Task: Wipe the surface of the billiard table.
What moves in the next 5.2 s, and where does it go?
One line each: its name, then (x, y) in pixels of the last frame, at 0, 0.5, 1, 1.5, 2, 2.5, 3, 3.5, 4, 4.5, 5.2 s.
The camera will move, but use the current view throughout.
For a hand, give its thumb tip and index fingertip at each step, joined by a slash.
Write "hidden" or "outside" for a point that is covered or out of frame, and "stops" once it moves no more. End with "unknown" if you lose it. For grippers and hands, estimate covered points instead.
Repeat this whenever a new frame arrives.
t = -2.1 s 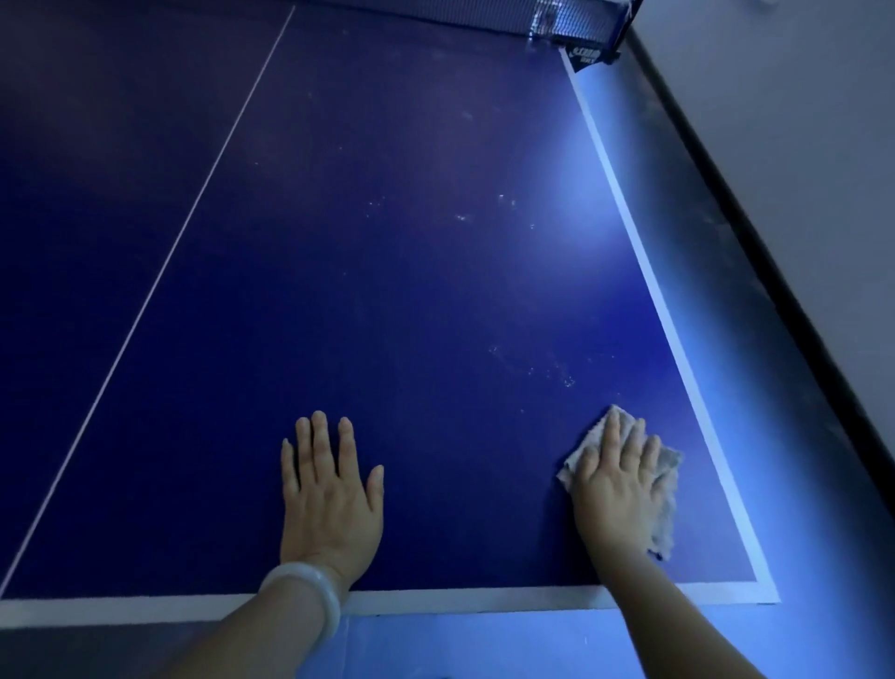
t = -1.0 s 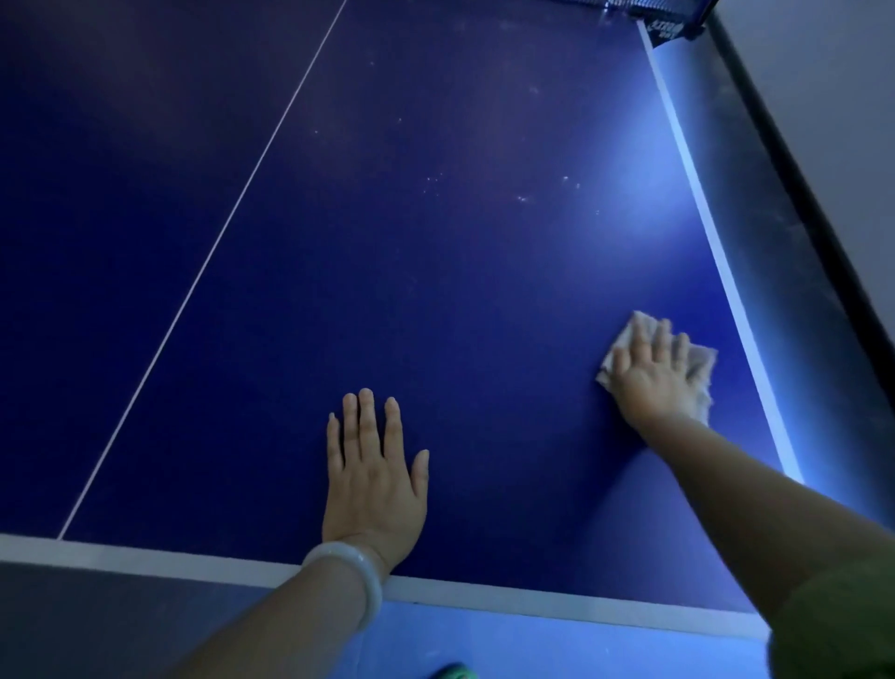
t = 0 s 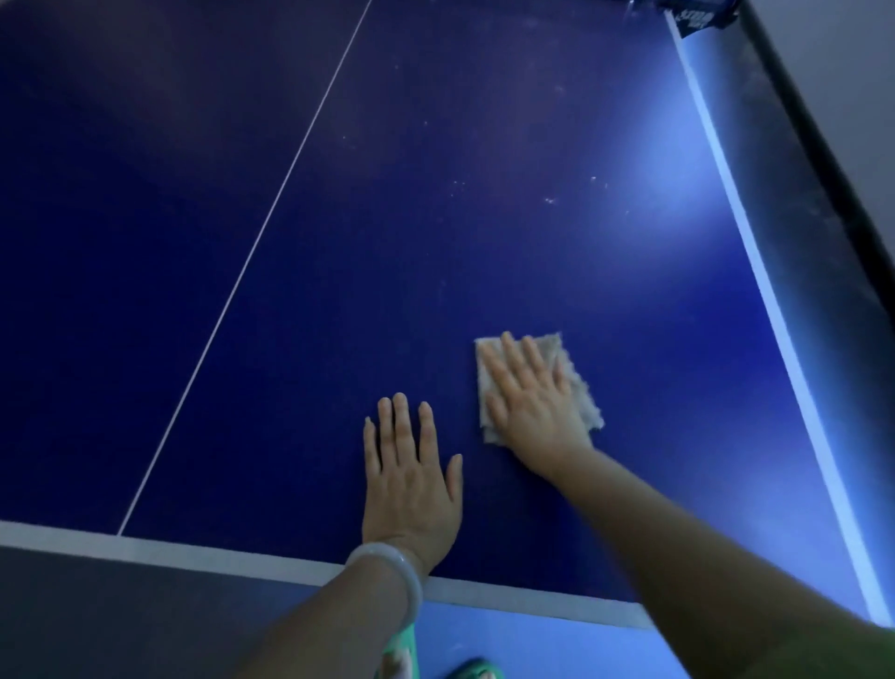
light gray cleaning cloth: (534, 392) (642, 521) (709, 489) (794, 504) (729, 401) (693, 376) (740, 328) (743, 302) (720, 320) (663, 340) (570, 266)
left hand: (454, 454)/(417, 411) (452, 458)/(414, 418) (593, 476)/(534, 431) (589, 472)/(528, 445) (593, 471)/(529, 449) (592, 473)/(526, 452) (607, 449)/(549, 444) (622, 410)/(568, 431) (631, 405)/(570, 426) (624, 408)/(566, 434) (616, 411)/(563, 435)
right hand: (501, 382)/(504, 337) (603, 510)/(607, 460) (669, 476)/(676, 422) (761, 514)/(732, 463) (694, 407)/(677, 362) (661, 388)/(634, 350) (709, 326)/(695, 291) (726, 315)/(691, 290) (706, 346)/(677, 330) (656, 374)/(620, 353) (562, 296)/(531, 260)

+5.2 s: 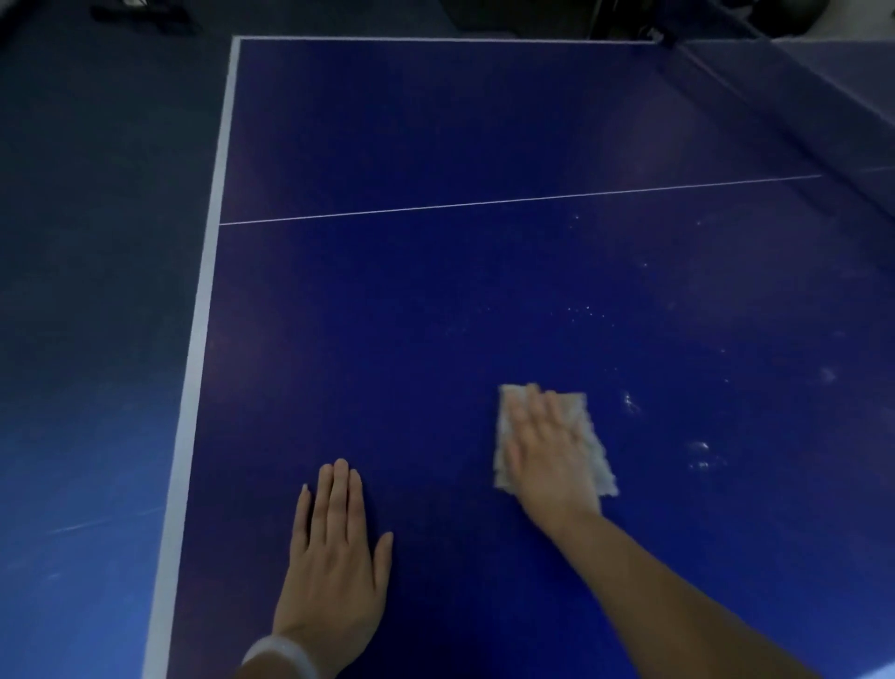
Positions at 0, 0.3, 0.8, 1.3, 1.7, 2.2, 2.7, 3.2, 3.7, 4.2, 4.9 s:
light gray cleaning cloth: (550, 442) (594, 447) (574, 432) (441, 307) (505, 358) (557, 448) (654, 503) (719, 586) (740, 569) (701, 492) (785, 426)
left hand: (385, 531)/(347, 482) (386, 528)/(348, 486) (408, 417)/(355, 406) (405, 415)/(351, 403) (404, 416)/(350, 405) (405, 417)/(349, 398) (394, 421)/(353, 396) (563, 442)/(516, 407) stops
right hand: (515, 450)/(527, 394) (563, 429)/(575, 388) (543, 436)/(545, 390) (410, 309)/(401, 277) (475, 348)/(489, 312) (515, 457)/(526, 402) (627, 475)/(645, 436) (674, 581)/(660, 521) (697, 565)/(678, 508) (652, 499)/(647, 441) (750, 413)/(766, 368)

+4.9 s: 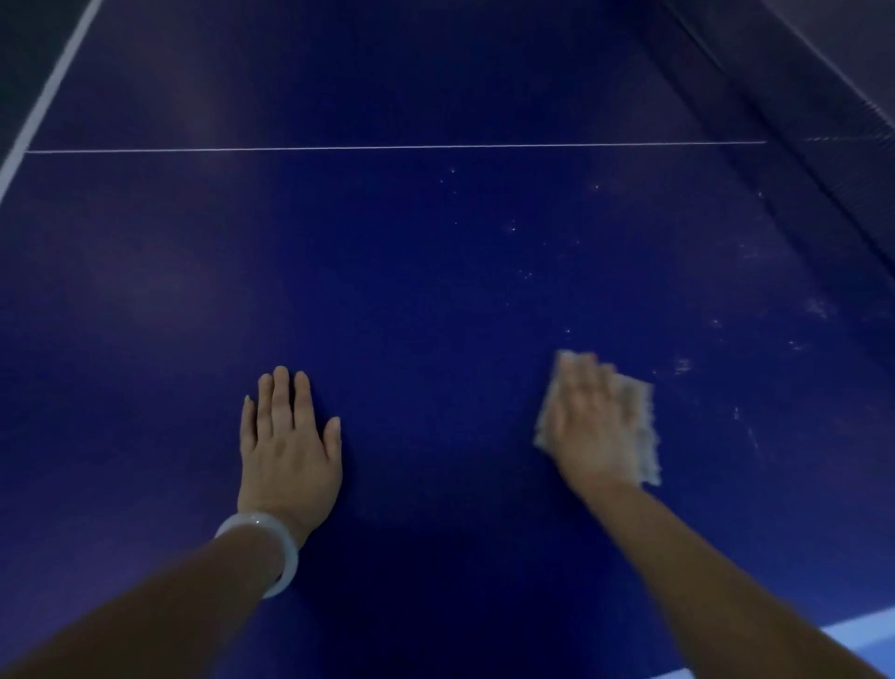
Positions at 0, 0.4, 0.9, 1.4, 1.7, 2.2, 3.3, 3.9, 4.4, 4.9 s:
light gray cleaning cloth: (600, 420) (448, 511) (477, 620) (621, 607) (633, 603) (740, 563) (718, 446) (645, 407) (643, 465) (640, 478)
left hand: (328, 415)/(293, 376) (329, 419)/(291, 376) (328, 422)/(289, 378) (351, 441)/(329, 397) (540, 472)/(492, 422) (543, 474)/(487, 433) (551, 471)/(490, 431) (552, 468)/(492, 426) (543, 469)/(489, 433) (542, 472)/(492, 434)
right hand: (569, 403)/(593, 353) (395, 513)/(407, 449) (433, 614)/(433, 542) (582, 576)/(603, 521) (587, 583)/(599, 523) (715, 537)/(733, 487) (687, 428)/(699, 383) (606, 400)/(609, 354) (597, 464)/(615, 406) (590, 485)/(594, 425)

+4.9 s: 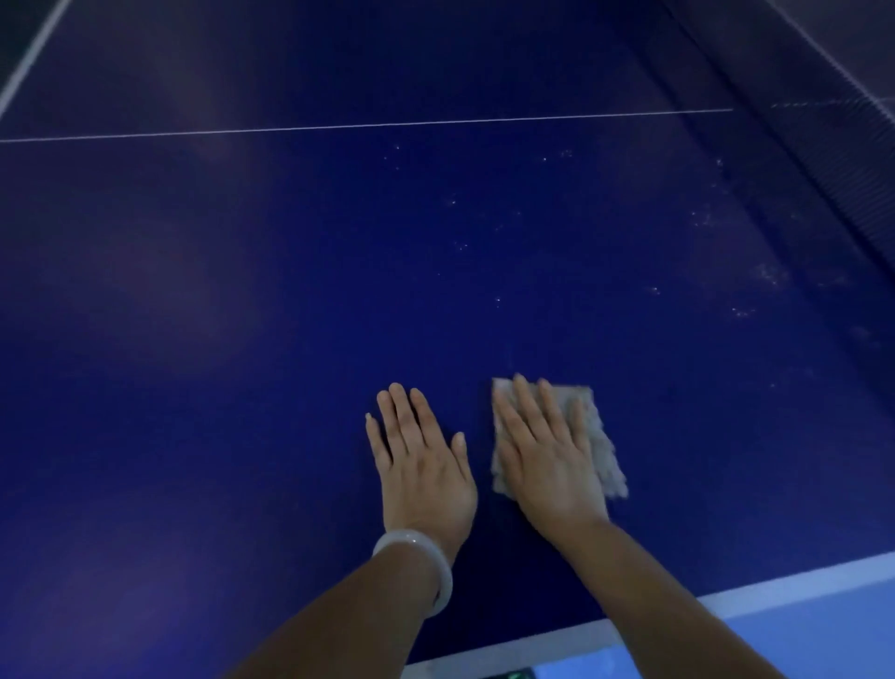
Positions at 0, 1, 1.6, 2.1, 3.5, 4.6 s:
light gray cleaning cloth: (552, 440) (490, 510) (604, 563) (689, 542) outside outside
left hand: (453, 434)/(410, 399) (366, 464)/(345, 422) (365, 464)/(343, 425) (581, 451)/(555, 409) (710, 407)/(668, 367) (710, 401)/(666, 364)
right hand: (505, 448)/(510, 389) (438, 518)/(440, 454) (558, 559)/(562, 497) (644, 527)/(652, 476) outside outside

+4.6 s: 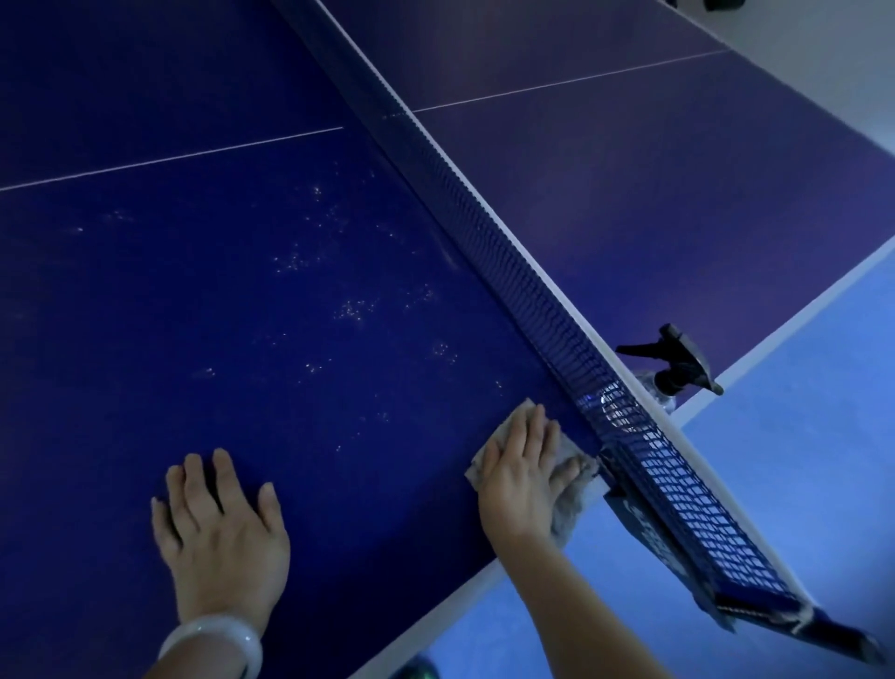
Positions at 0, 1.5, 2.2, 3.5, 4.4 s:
light gray cleaning cloth: (531, 470) (533, 464) (465, 488) (457, 350) (423, 248)
left hand: (261, 496)/(209, 466) (258, 496)/(210, 468) (255, 489)/(212, 462) (321, 377)/(255, 376) (335, 376)/(274, 377)
right hand: (503, 437)/(532, 404) (494, 449)/(518, 407) (423, 470)/(458, 426) (421, 349)/(431, 311) (392, 238)/(402, 210)

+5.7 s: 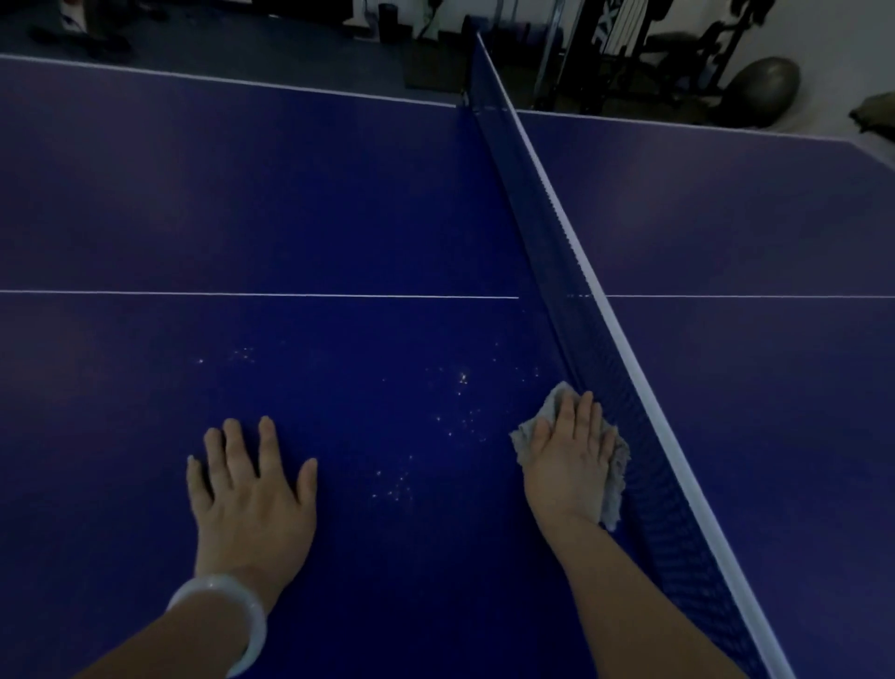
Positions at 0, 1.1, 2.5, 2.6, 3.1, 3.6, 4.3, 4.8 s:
light gray cleaning cloth: (572, 452) (530, 367) (424, 367) (499, 353) (535, 409) (420, 461) (422, 416) (370, 357)
left hand: (306, 461)/(257, 419) (306, 453)/(253, 409) (301, 458)/(256, 418) (299, 458)/(254, 417) (305, 458)/(259, 422) (299, 459)/(257, 420) (148, 498)/(128, 439) (158, 495)/(135, 449)
right hand: (549, 419)/(577, 389) (504, 337)/(546, 325) (380, 373)/(380, 326) (456, 343)/(474, 310) (494, 386)/(535, 354) (378, 439)/(416, 394) (380, 391)/(422, 361) (323, 345)/(356, 312)

